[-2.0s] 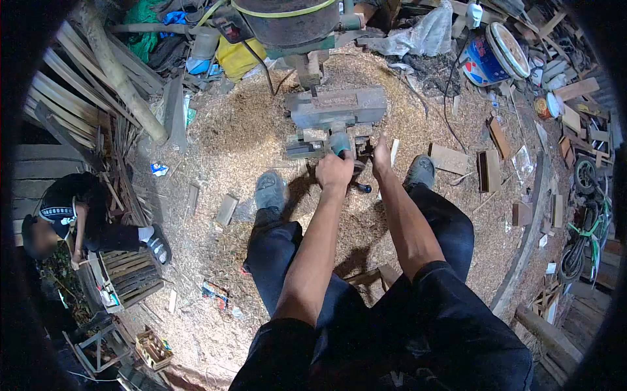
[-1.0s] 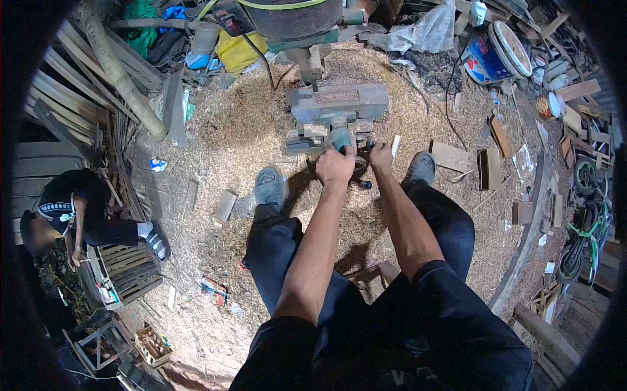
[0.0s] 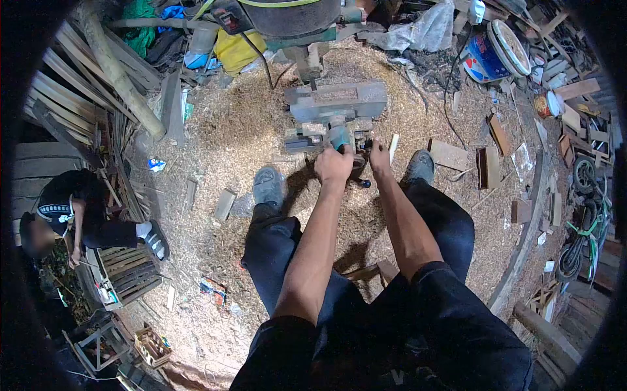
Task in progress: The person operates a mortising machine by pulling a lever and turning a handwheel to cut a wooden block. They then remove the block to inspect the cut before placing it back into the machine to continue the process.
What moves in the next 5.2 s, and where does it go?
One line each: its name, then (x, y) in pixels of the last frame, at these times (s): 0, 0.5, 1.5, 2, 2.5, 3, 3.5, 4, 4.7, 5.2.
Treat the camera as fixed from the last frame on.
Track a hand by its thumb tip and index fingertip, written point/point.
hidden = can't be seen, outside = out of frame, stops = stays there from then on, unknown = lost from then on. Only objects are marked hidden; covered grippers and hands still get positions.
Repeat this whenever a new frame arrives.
left hand: (347, 147)/(332, 154) (345, 148)/(329, 146) (329, 149)/(327, 134) (323, 147)/(320, 135) (325, 149)/(317, 134) (323, 154)/(313, 142) (322, 151)/(309, 136) (323, 148)/(309, 142) (328, 142)/(326, 138) (326, 144)/(327, 140)
right hand: (374, 137)/(373, 147) (380, 135)/(373, 145) (363, 133)/(356, 149) (362, 138)/(360, 155) (365, 142)/(358, 149) (349, 136)/(349, 148) (355, 146)/(355, 154) (362, 143)/(358, 147) (363, 141)/(355, 151) (349, 136)/(348, 148)

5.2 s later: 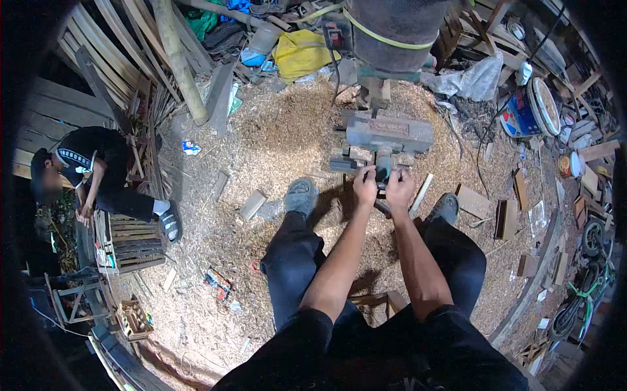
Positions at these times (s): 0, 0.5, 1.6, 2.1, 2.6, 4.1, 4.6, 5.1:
grey wooden block with mortise slot: (390, 133) (390, 133) (390, 133) (390, 133) (390, 133) (389, 129) (419, 134) (481, 145)
metal clamp handwheel: (383, 186) (385, 185) (390, 189) (393, 190) (394, 189) (393, 253) stops
left hand: (371, 171)/(373, 167) (369, 169)/(372, 166) (368, 169)/(372, 169) (368, 171)/(372, 170) (368, 170)/(373, 170) (362, 122)/(353, 123) (395, 135)/(383, 122) (451, 146)/(434, 121)
right hand: (397, 168)/(392, 178) (419, 168)/(405, 177) (406, 182)/(411, 183) (406, 187)/(411, 187) (406, 184)/(412, 178) (422, 129)/(439, 135) (438, 137)/(453, 141) (503, 153)/(519, 149)

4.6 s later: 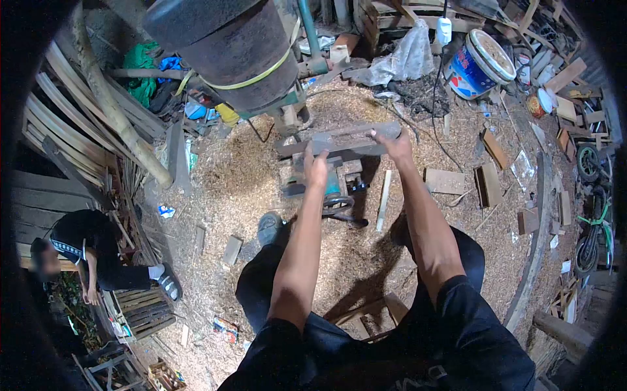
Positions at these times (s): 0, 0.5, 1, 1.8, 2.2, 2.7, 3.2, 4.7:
grey wooden block with mortise slot: (355, 139) (405, 133) (384, 186) (311, 330) outside (329, 273) (311, 282) outside
left hand: (325, 151)/(312, 141) (361, 150)/(338, 130) (255, 235)/(250, 186) (125, 286)/(133, 243) (230, 263)/(272, 229) (225, 272)/(264, 229) (206, 285)/(247, 237) outside
right hand: (375, 134)/(394, 132) (434, 131)/(457, 117) (557, 257)/(549, 134) (440, 386)/(499, 291) outside/(551, 304) (434, 308)/(430, 249) (397, 325)/(417, 273) outside

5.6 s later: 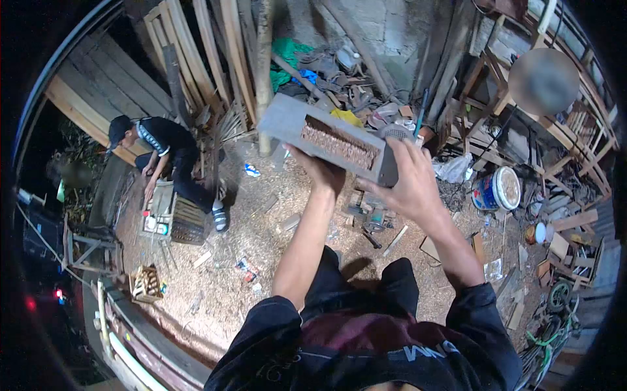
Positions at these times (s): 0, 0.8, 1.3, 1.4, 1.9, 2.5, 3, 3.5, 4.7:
grey wooden block with mortise slot: (328, 142) (328, 218) (313, 308) (319, 302) (299, 210) (306, 93) (389, 93) (482, 117) (493, 135)
left hand: (282, 147)/(309, 119) (343, 359)/(176, 324) unknown
right hand: (370, 183)/(392, 137) (551, 177)/(463, 26) (552, 183)/(544, 117) (550, 162)/(544, 110) (456, 64)/(440, 32) (394, 92)/(346, 20) (449, 115)/(425, 76) (532, 148)/(536, 126) (532, 165)/(551, 134)

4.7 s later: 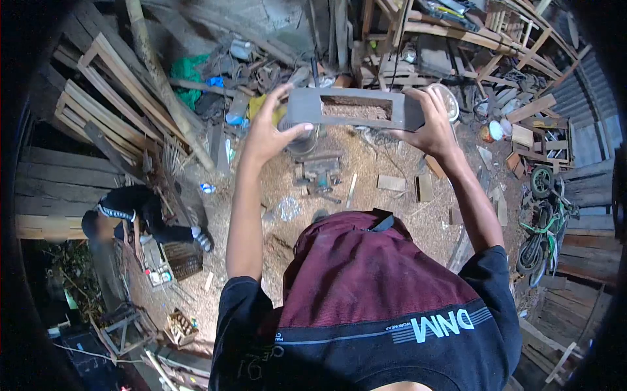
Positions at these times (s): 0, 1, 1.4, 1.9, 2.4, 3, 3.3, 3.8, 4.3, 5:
grey wooden block with mortise slot: (354, 109) (352, 166) (343, 161) (327, 161) (321, 161) stops
left hand: (308, 127)/(288, 85) (316, 185)/(310, 178) (318, 178)/(308, 173) (308, 172)/(303, 174) (303, 171)/(298, 167) (303, 171)/(296, 168) (314, 178)/(314, 180) (294, 167)/(296, 168) (298, 169)/(299, 168) (301, 171)/(302, 172)
right hand: (393, 130)/(409, 91) (361, 175)/(364, 161) (350, 169)/(354, 154) (336, 166)/(339, 153) (332, 165)/(337, 161) (333, 166)/(336, 160) (334, 176)/(338, 176) (335, 164)/(337, 162) (341, 163)/(342, 162) (338, 167)/(341, 168)

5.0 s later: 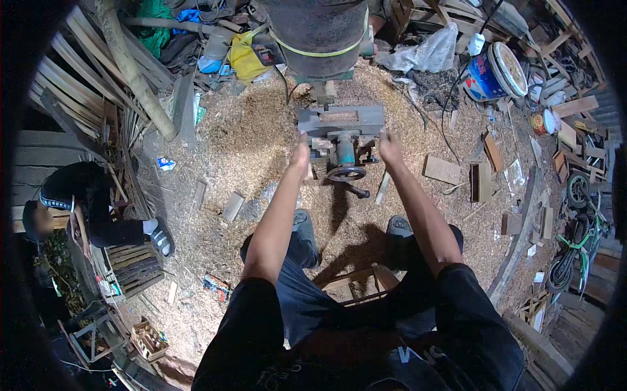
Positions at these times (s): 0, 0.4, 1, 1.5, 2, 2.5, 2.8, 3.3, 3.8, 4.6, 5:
left hand: (306, 132)/(307, 137) (330, 153)/(334, 160) (329, 154)/(328, 162) (332, 151)/(337, 156) (328, 150)/(334, 155) (333, 150)/(343, 155) (330, 151)/(341, 151) (329, 150)/(340, 158) (331, 150)/(340, 157) (328, 156)/(333, 160) (333, 150)/(327, 154)
right hand: (381, 130)/(382, 134) (357, 152)/(359, 156) (362, 162)/(370, 150) (366, 155)/(362, 159) (364, 152)/(360, 159) (382, 130)/(359, 139) (356, 153)/(357, 166) (376, 136)/(353, 154) (380, 134)/(366, 147) (354, 159)/(352, 168) (361, 151)/(347, 160)

